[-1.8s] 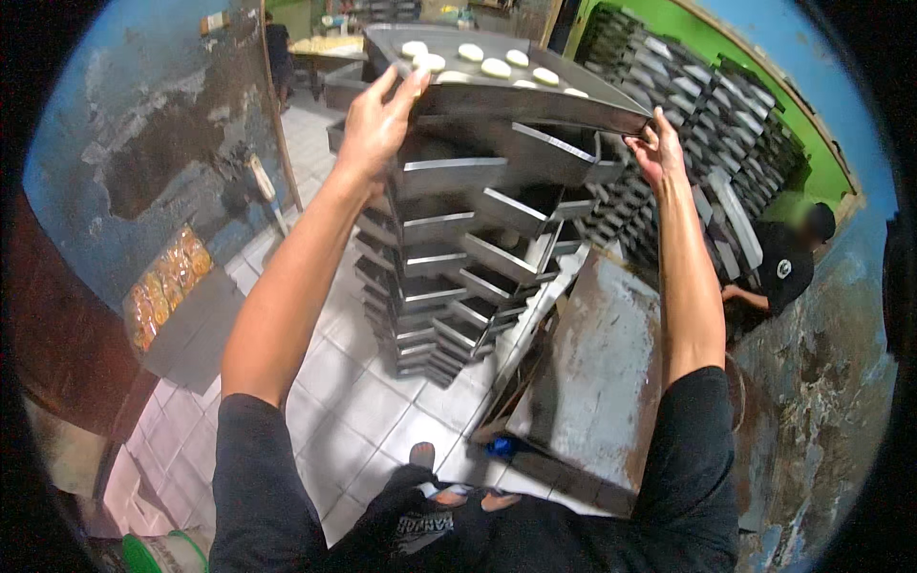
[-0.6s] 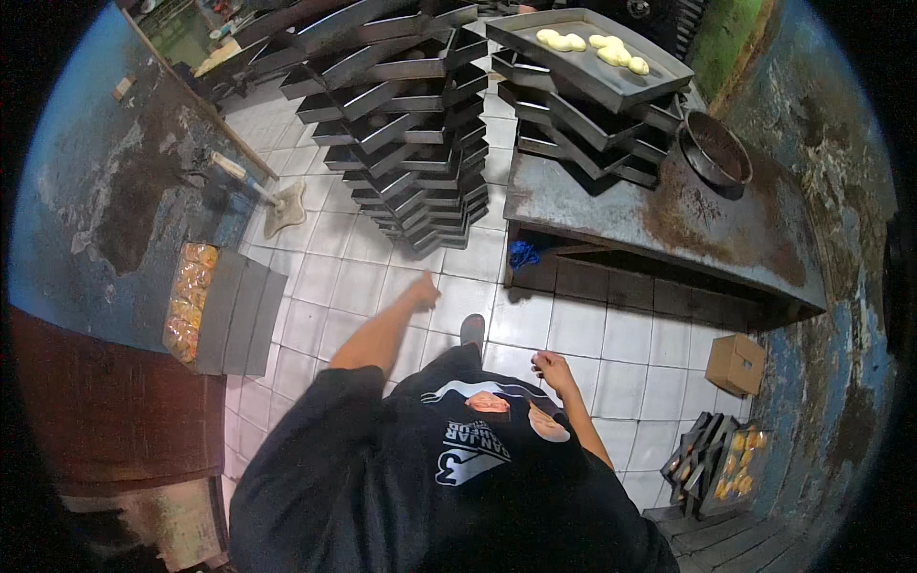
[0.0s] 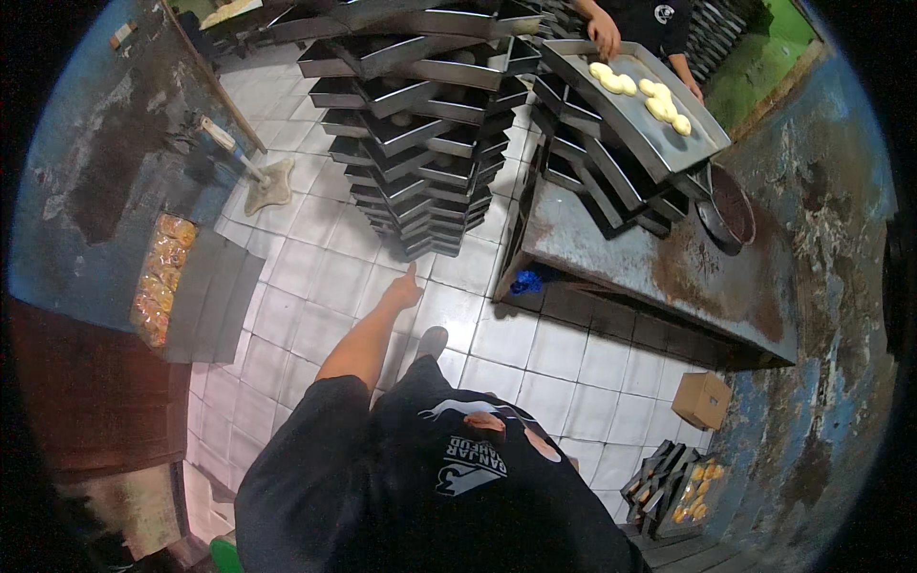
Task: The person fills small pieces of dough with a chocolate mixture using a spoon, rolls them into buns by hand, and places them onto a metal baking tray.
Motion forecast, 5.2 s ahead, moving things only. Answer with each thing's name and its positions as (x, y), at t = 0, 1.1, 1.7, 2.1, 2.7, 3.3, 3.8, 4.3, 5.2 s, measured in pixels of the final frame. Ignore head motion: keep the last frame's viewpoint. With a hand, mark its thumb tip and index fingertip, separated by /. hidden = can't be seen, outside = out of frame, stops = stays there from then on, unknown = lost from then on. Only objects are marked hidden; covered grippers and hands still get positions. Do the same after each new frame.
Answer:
pale dough piece: (681, 125) (681, 125) (681, 125) (681, 125) (681, 125) (681, 125) (681, 125) (708, 140) (689, 295)
left hand: (427, 296)/(415, 264) (419, 244)/(415, 219) (417, 199)/(407, 170) (392, 147)/(373, 119) (382, 102)/(375, 58) outside (657, 165)/(663, 140) (690, 160)/(682, 141) (694, 298)/(688, 291)
right hand: (551, 459)/(550, 462) (540, 405)/(534, 413) (537, 400)/(533, 408) (541, 402)/(538, 405) (542, 399)/(538, 405) (560, 411)/(559, 416) (707, 163)/(705, 172) (706, 147)/(705, 144) (702, 284)/(698, 279)

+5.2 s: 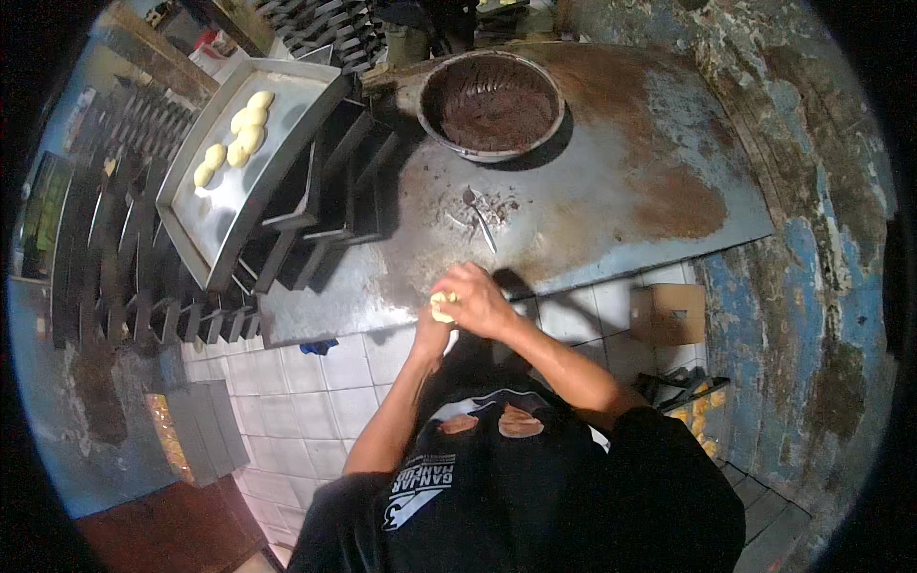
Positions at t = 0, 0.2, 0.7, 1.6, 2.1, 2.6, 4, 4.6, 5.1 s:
metal spoon: (479, 218) (485, 206) (510, 108) (499, 198) hidden hidden hidden (498, 221) (498, 221)
pale dough piece: (443, 305) (434, 264) (438, 163) (430, 187) (511, 220) (469, 267) (226, 220) stops
pale dough piece: (203, 175) (203, 175) (203, 175) (203, 175) (203, 175) (203, 175) (236, 163) (366, 247) (497, 300)
left hand: (459, 301)/(458, 287) (454, 279)/(440, 248) (454, 179)/(424, 144) (447, 191)/(430, 181) (532, 224)/(519, 212) (488, 254)/(475, 229) (237, 339)/(224, 325) (337, 238)/(363, 239) (490, 299)/(482, 285)
right hand: (448, 286)/(445, 278) (476, 227)/(481, 222) (515, 124)/(517, 126) (504, 210)/(503, 201) (544, 227)/(539, 197) (492, 260)/(478, 247) (212, 162)/(216, 156) (375, 260)/(370, 231) (493, 299)/(493, 286)

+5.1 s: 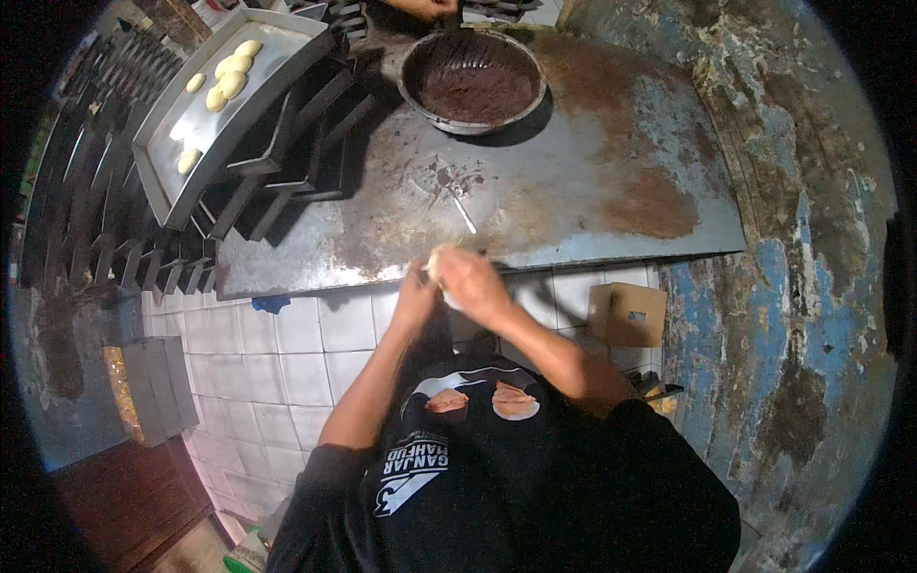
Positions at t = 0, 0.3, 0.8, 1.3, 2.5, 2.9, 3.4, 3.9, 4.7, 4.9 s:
metal spoon: (457, 203) (448, 190) (476, 88) (431, 91) hidden (486, 212) stops
pale dough piece: (437, 266) (408, 236) (383, 118) (387, 104) (420, 154) (455, 159) (481, 221) (357, 264) (168, 151) (183, 155)
left hand: (431, 267)/(426, 252) (428, 249)/(422, 228) (403, 138)/(389, 116) (408, 112)/(389, 103) (448, 169)/(429, 149) (487, 167)/(478, 155) (489, 212)/(481, 189) (398, 239)/(377, 193) (161, 278)/(150, 269) (175, 319)/(167, 311)
right hand: (432, 263)/(433, 251) (444, 211)/(446, 208) (478, 100)/(482, 105) (442, 98)/(437, 98) (449, 161)/(431, 135) (483, 168)/(483, 123) (489, 203)/(492, 157) (371, 236)/(347, 191) (176, 151)/(177, 133) (190, 158)/(190, 144)

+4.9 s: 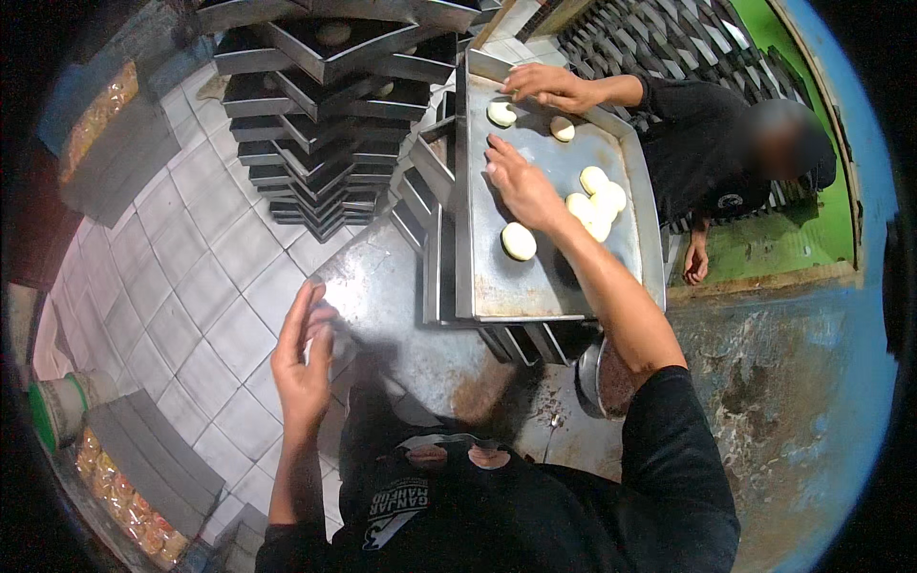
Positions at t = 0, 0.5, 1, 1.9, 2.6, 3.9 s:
metal spoon: (552, 433) (552, 433) (553, 424) (556, 408) (607, 372) (560, 432)
pale dough piece: (596, 226) (588, 218) (582, 394) (535, 430) (582, 355) (572, 411)
left hand: (332, 325)/(311, 283) (434, 308)/(432, 266) (582, 371)/(586, 375) (540, 441)/(549, 411) (589, 370)/(595, 337) (589, 435)/(587, 417)
right hand: (488, 170)/(492, 147) (602, 209)/(601, 224) (585, 404)/(603, 388) (547, 418)/(549, 415) (612, 373)/(608, 374) (600, 442)/(620, 427)

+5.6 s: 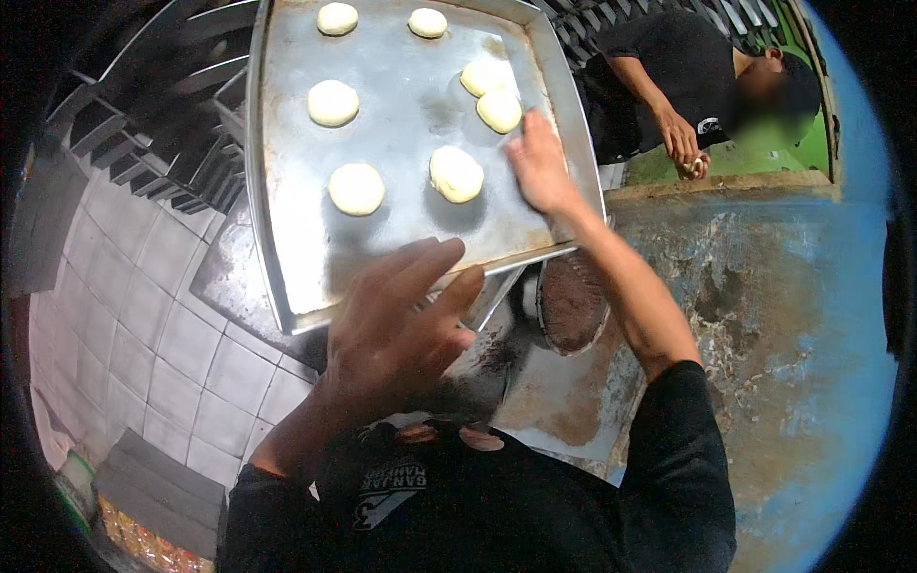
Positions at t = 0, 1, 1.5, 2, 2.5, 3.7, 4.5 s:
metal spoon: (509, 390) (509, 390) (506, 371) (502, 354) (459, 358) (539, 313) (513, 379)
pale dough piece: (456, 173) (532, 338) (547, 434) (482, 398) (473, 340) (541, 308) (556, 406)
left hand: (474, 329)/(469, 275) (512, 331)/(510, 295) (552, 402)/(542, 400) (479, 409)/(484, 378) (471, 352)/(471, 326) (534, 316)/(529, 291) (548, 405)/(541, 386)
right hand: (513, 144)/(534, 115) (538, 338)/(550, 299) (552, 434)/(553, 415) (503, 368)/(503, 365) (465, 370)/(459, 364) (549, 337)/(547, 325) (561, 407)/(576, 390)

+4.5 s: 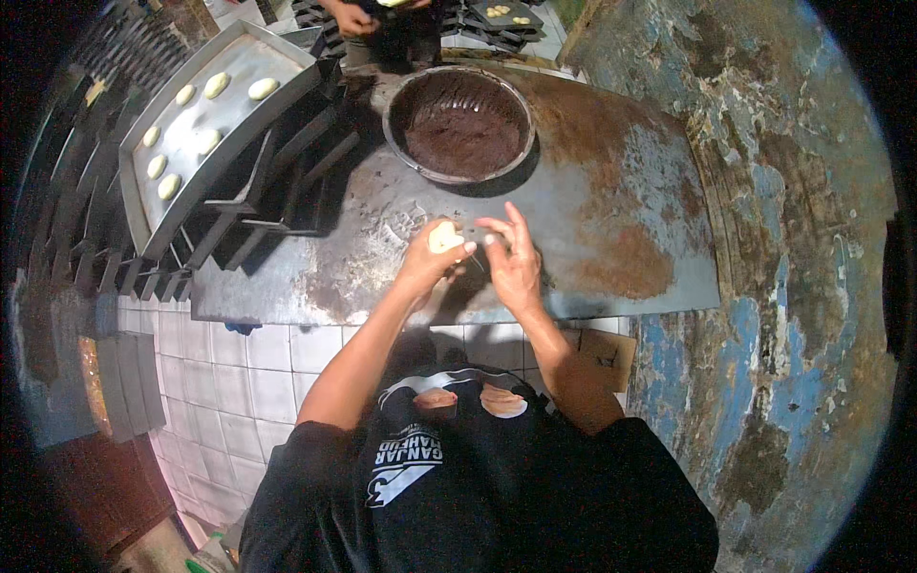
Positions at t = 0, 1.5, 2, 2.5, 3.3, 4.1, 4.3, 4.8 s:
metal spoon: (479, 258) (479, 258) (479, 258) (479, 258) (437, 231) (474, 200) (454, 184) (458, 239)
pale dough piece: (446, 238) (194, 130) (190, 121) stops
pale dough piece: (216, 85) (216, 85) (234, 86) (248, 230) (389, 296) (371, 178) (374, 178) (394, 190)
left hand: (469, 247)/(458, 233) (147, 319)/(147, 297) (160, 287)/(149, 265) (243, 215)/(267, 217) (403, 300)/(406, 282) (387, 191)/(381, 170) (394, 188)/(381, 169) (403, 202)/(397, 186)
right hand: (485, 240)/(494, 210) (213, 133)/(212, 120) (232, 79)/(240, 74) (260, 235)/(263, 213) (429, 253)/(427, 251) (475, 183)/(477, 186) (454, 177)/(455, 186) (453, 244)/(452, 225)

